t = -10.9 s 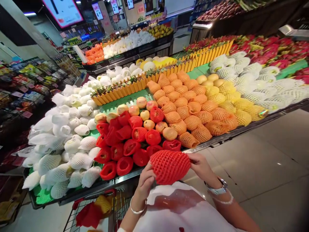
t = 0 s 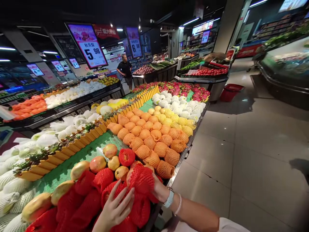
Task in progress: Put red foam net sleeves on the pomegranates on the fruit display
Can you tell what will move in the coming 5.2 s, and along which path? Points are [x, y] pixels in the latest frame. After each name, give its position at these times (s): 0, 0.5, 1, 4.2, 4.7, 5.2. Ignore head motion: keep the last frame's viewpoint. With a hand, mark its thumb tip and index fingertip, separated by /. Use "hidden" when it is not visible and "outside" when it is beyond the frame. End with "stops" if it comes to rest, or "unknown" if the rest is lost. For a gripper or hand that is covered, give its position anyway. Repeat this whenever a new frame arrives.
red foam net sleeve: hidden [145, 192] [148, 201] [135, 204] [140, 201] [128, 199]
pink-yellow pomegranate: hidden [137, 189] [139, 206] [131, 204] [135, 202] [132, 195]
left hand: [128, 198]/[134, 198] [123, 189]/[121, 177] [135, 191]/[137, 184] [118, 209]/[121, 200] [124, 219]/[123, 198] [113, 204]/[120, 192]

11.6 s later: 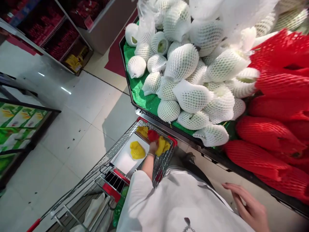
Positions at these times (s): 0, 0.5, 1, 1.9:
red foam net sleeve: hidden hidden [146, 133] outside
right hand: [233, 194]/[224, 190] [227, 188]/[219, 185] [238, 187]/[229, 178] outside

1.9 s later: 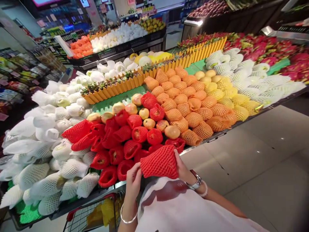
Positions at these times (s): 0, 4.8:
red foam net sleeve: [160, 163] [134, 153]
left hand: [143, 167]/[146, 169] [134, 157]/[134, 151]
right hand: [166, 166]/[167, 148] [147, 128]/[146, 114]

